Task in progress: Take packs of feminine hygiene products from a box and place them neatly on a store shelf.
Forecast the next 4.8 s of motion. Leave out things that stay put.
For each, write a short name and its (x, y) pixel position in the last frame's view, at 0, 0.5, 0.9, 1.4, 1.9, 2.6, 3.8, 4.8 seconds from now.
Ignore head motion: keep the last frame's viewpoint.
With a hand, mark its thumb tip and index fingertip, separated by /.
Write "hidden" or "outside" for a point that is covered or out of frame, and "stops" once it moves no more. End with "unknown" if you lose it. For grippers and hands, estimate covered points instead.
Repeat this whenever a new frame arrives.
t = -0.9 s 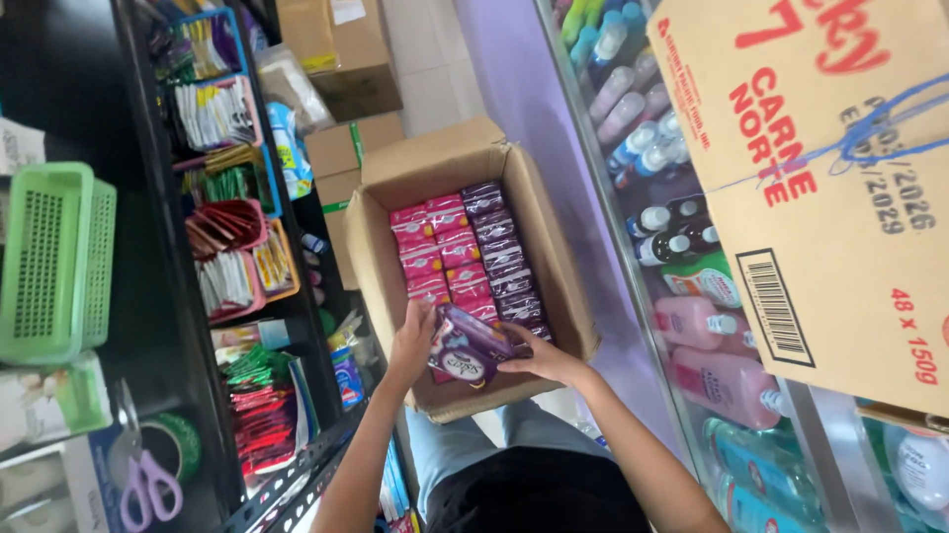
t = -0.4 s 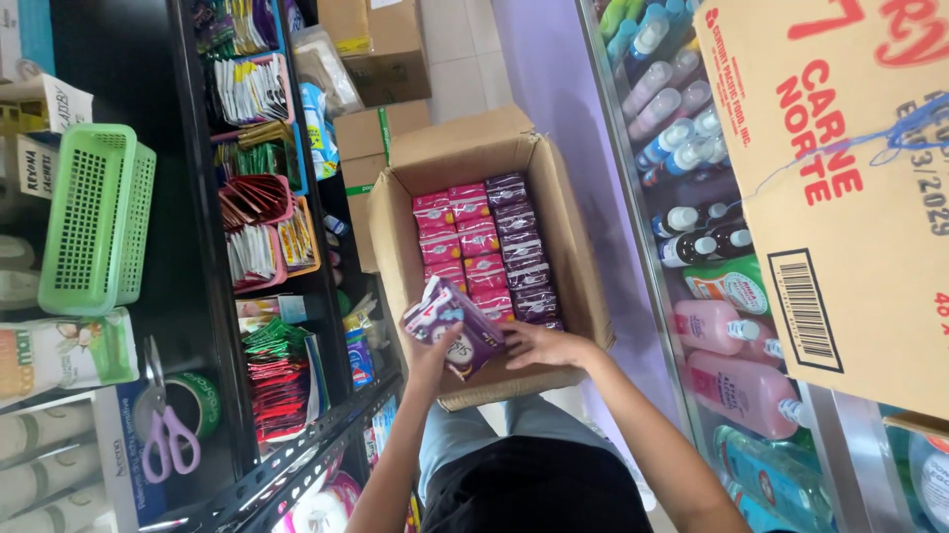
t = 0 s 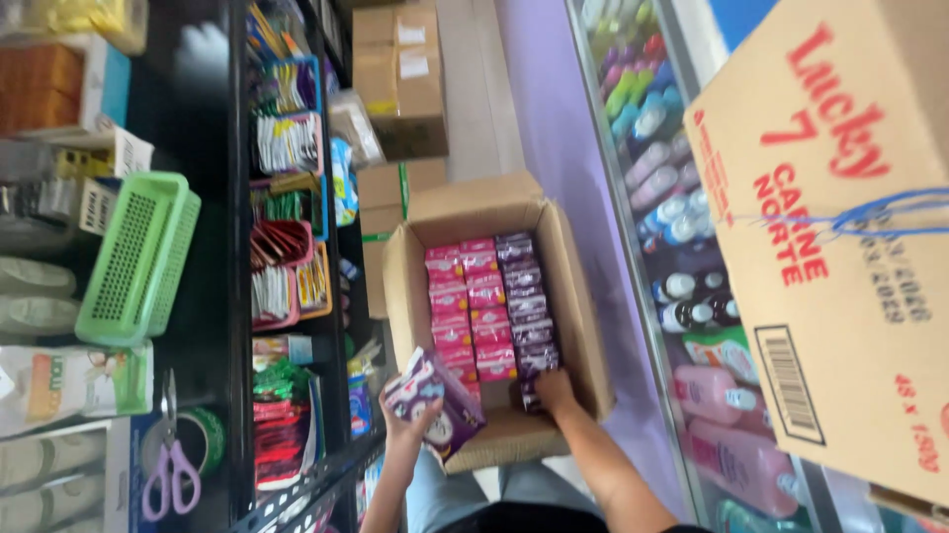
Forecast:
bunch of purple Sisters sanitary pad packs: (434, 403) (434, 380) (438, 376) (426, 362) (417, 345) (442, 369) (403, 351) (329, 418)
bunch of purple Sisters sanitary pad packs: (538, 388) (537, 383) (512, 386) (556, 289) (571, 305) (535, 324) (602, 332) (617, 316)
left hand: (439, 403)/(400, 380) (435, 383)/(395, 362) (431, 377)/(423, 349) (421, 374)/(408, 342) (403, 363)/(389, 328) (429, 367)/(412, 335) (412, 404)/(357, 337) (337, 450)/(278, 408)
right hand: (542, 398)/(543, 386) (542, 391)/(540, 379) (531, 380)/(528, 372) (622, 299)/(620, 297) (628, 292)/(617, 281) (603, 296)/(573, 287) (641, 338)/(638, 297) (662, 325)/(652, 281)

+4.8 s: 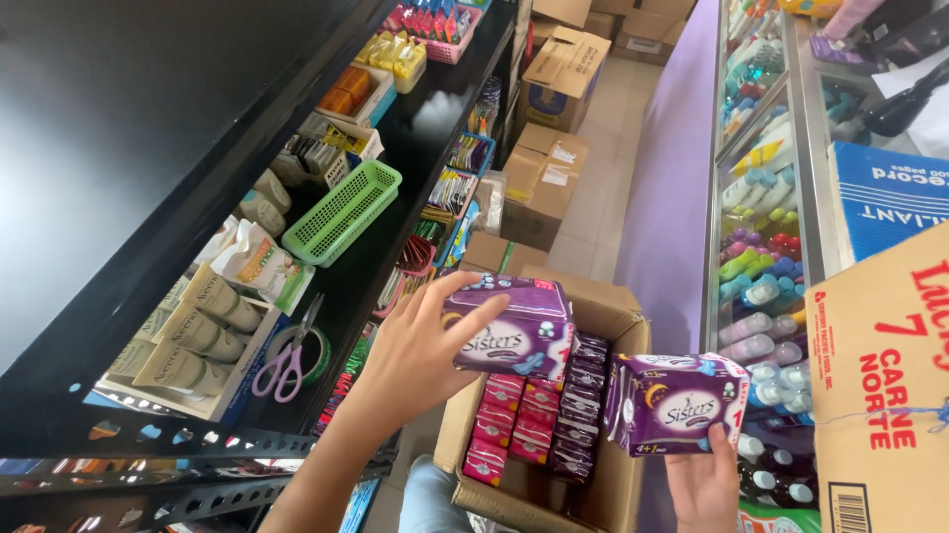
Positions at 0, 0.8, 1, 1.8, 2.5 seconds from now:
bunch of purple Sisters sanitary pad packs: (512, 327) (492, 317) (475, 314) (478, 345) (495, 395)
bunch of purple Sisters sanitary pad packs: (676, 404) (692, 319) (691, 316) (683, 327) (683, 359)
left hand: (488, 360)/(501, 297) (462, 349)/(432, 297) (448, 350)/(438, 305) (463, 380)/(453, 321) (487, 410)/(473, 358)
right hand: (716, 422)/(715, 388) (736, 340)/(728, 293) (732, 339)/(718, 294) (724, 344)/(710, 311) (726, 376)/(714, 353)

